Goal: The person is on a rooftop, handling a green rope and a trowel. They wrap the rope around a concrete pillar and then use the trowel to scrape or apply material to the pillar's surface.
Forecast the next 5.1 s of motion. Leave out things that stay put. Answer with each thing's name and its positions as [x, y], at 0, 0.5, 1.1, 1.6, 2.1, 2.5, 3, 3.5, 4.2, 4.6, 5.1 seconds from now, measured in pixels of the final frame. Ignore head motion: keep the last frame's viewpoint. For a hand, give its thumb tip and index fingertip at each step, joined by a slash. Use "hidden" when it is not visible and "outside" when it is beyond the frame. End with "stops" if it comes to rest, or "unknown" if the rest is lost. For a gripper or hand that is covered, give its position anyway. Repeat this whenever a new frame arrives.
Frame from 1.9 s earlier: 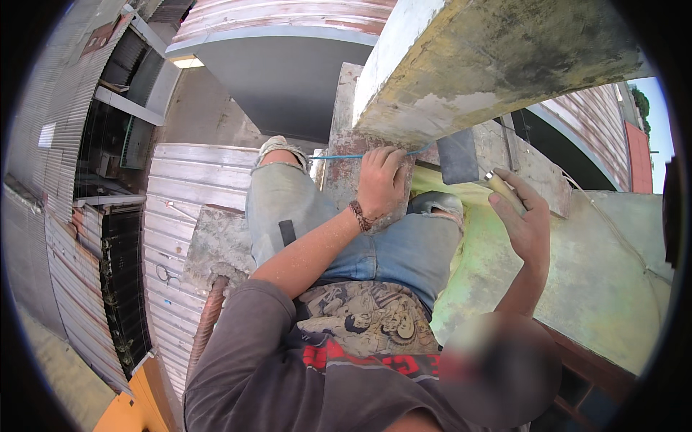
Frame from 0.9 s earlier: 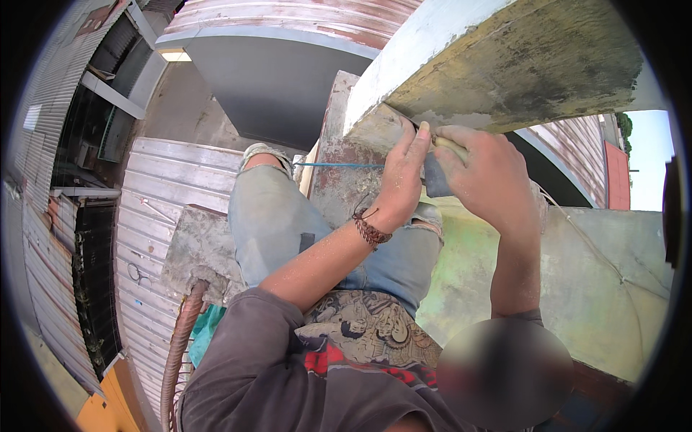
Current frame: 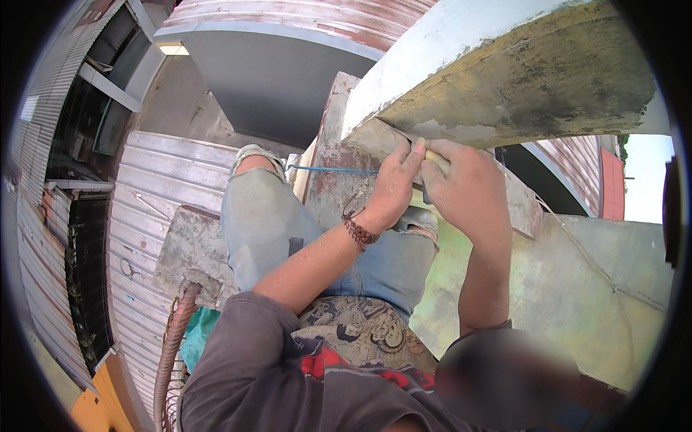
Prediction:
metal scraper with pale green handle: [418, 147] [428, 150] [430, 157] [446, 165] [439, 164] [422, 159] [427, 160] [412, 162] [379, 194] [375, 194] [373, 190]
left hand: [414, 142]/[411, 135] [434, 156]/[428, 142] [434, 164]/[424, 138] [443, 173]/[429, 142] [440, 173]/[430, 144] [426, 167]/[422, 151] [429, 179]/[411, 135] [408, 160]/[406, 147] [385, 190]/[387, 193] [384, 194]/[385, 197] [383, 190]/[382, 189]
right hand: [434, 170]/[435, 152] [444, 174]/[445, 161] [443, 181]/[444, 165] [461, 186]/[458, 172] [451, 181]/[448, 166] [435, 180]/[435, 167] [440, 181]/[441, 164] [421, 187]/[424, 166] [352, 352]/[347, 353] [358, 350]/[354, 350] [367, 342]/[364, 342]

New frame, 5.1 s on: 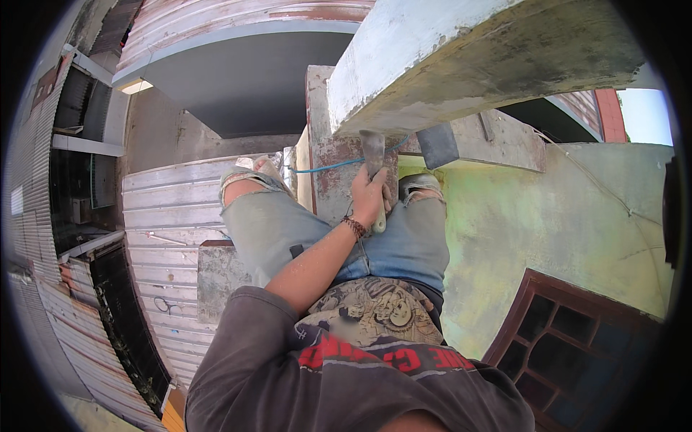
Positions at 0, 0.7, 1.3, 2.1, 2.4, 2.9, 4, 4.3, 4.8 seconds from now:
metal scraper with pale green handle: [375, 173] [379, 179] [386, 183] [474, 136] [466, 141] [467, 142] [484, 151] [495, 149] [515, 151]
left hand: [385, 171]/[384, 169] [387, 178]/[381, 182] [394, 176]/[390, 181] [377, 195]/[351, 154] [378, 202]/[351, 156] stops
right hand: [406, 311]/[403, 312] [394, 304]/[389, 304] [415, 270]/[413, 267] [484, 154]/[476, 132] [481, 154]/[473, 137] [482, 157]/[478, 139] [504, 171]/[493, 154] [512, 166]/[500, 150] [528, 166]/[518, 151]

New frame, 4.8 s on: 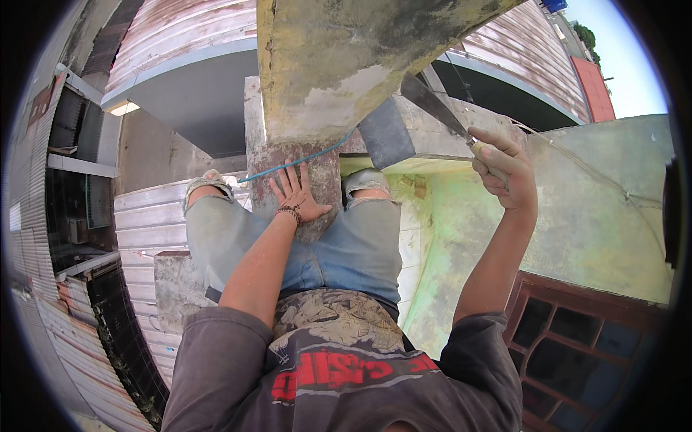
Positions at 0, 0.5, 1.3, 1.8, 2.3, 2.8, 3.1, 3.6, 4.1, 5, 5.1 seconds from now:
metal scraper with pale green handle: [458, 130] [437, 138] [405, 165] [450, 198] [483, 160] [472, 86] [451, 78] [451, 82] [453, 90] [434, 95] [444, 101]
right hand: [476, 144]/[464, 130] [463, 150]/[450, 136] [410, 181]/[415, 165] [476, 175]/[478, 182] [575, 155]/[526, 158] [581, 132]/[521, 122] [576, 152]/[512, 138] [576, 171]/[514, 149] [558, 182]/[495, 149] [533, 131]/[472, 123] [521, 133]/[465, 123]

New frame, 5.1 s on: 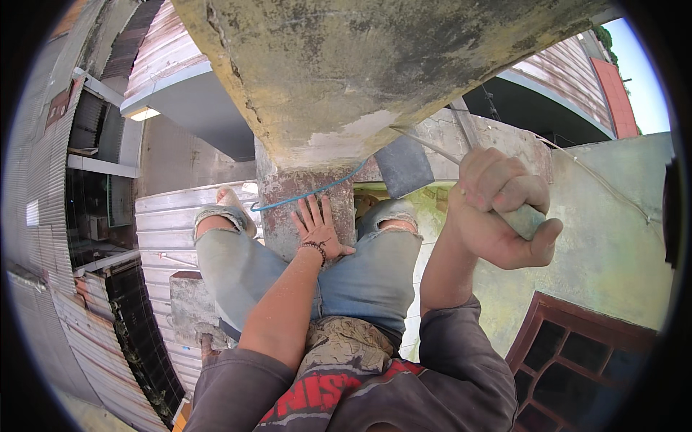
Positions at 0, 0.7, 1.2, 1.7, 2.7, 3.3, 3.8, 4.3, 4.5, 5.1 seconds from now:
metal scraper with pale green handle: [456, 161] [418, 169] [410, 170] [402, 166] [385, 162] [412, 182] [405, 173] [419, 180] [476, 182] [485, 174]
right hand: [544, 205]/[479, 190] [451, 262]/[419, 215] [453, 268]/[418, 220] [448, 247]/[411, 210] [459, 231]/[407, 198] [462, 172]/[435, 178] [437, 209]/[416, 207] [490, 252]/[453, 238] [563, 276]/[520, 264] [590, 245]/[548, 248]

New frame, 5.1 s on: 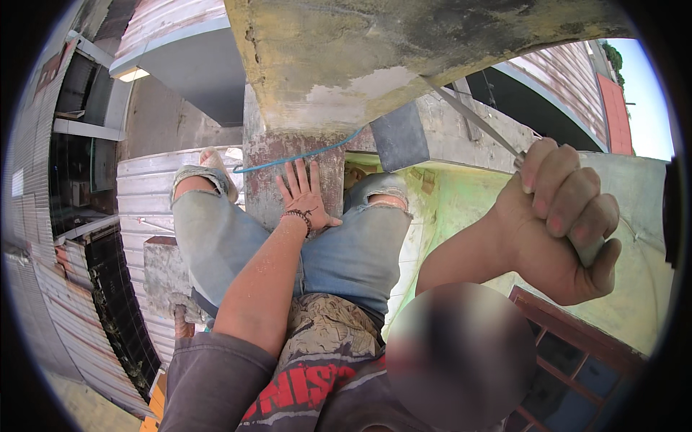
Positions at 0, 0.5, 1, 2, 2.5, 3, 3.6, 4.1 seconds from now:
metal scraper with pale green handle: [512, 152] [502, 151] [495, 150] [500, 148] [494, 150] [499, 153] [485, 146] [472, 146]
right hand: [610, 246]/[570, 242] [584, 229]/[541, 221] [587, 246]/[545, 235] [591, 200]/[565, 203] [583, 206]/[554, 209] [583, 217]/[554, 216] [577, 236]/[538, 223] [559, 254]/[517, 232]

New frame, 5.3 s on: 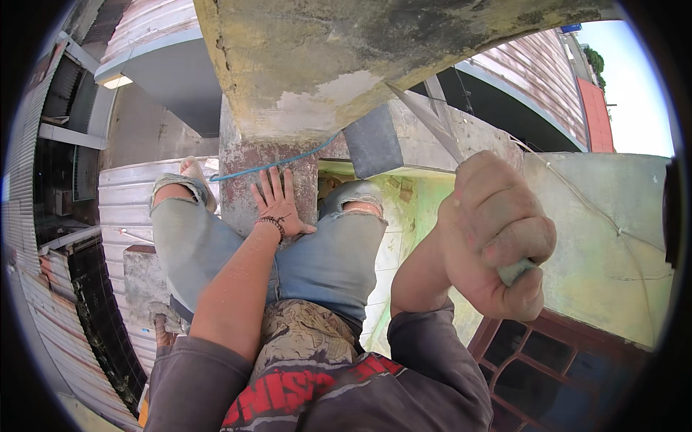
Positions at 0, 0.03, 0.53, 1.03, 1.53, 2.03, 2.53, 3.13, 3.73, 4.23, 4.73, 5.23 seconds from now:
metal scraper with pale green handle: [454, 154] [445, 148] [383, 210] [388, 232] [363, 224] [372, 209] [338, 141] [354, 148] [330, 138] [335, 145] [355, 140] [327, 143]
left hand: [313, 228]/[280, 168] [313, 228]/[281, 167] [311, 213]/[284, 162] [339, 231]/[335, 200] [324, 225]/[327, 213] [319, 199]/[318, 183] [300, 183]/[298, 180] [308, 184]/[305, 176] [301, 179]/[294, 166] [346, 172]/[307, 125] [381, 196]/[337, 131] [356, 189]/[309, 123]
right hand: [522, 256]/[469, 228] [522, 245]/[468, 220] [444, 188]/[423, 199] [469, 222]/[435, 246] [428, 197]/[404, 211] [385, 240]/[383, 205] [355, 173]/[348, 138] [375, 175]/[366, 138] [347, 169]/[344, 137] [353, 168]/[348, 142] [375, 173]/[370, 145] [345, 167]/[344, 138]

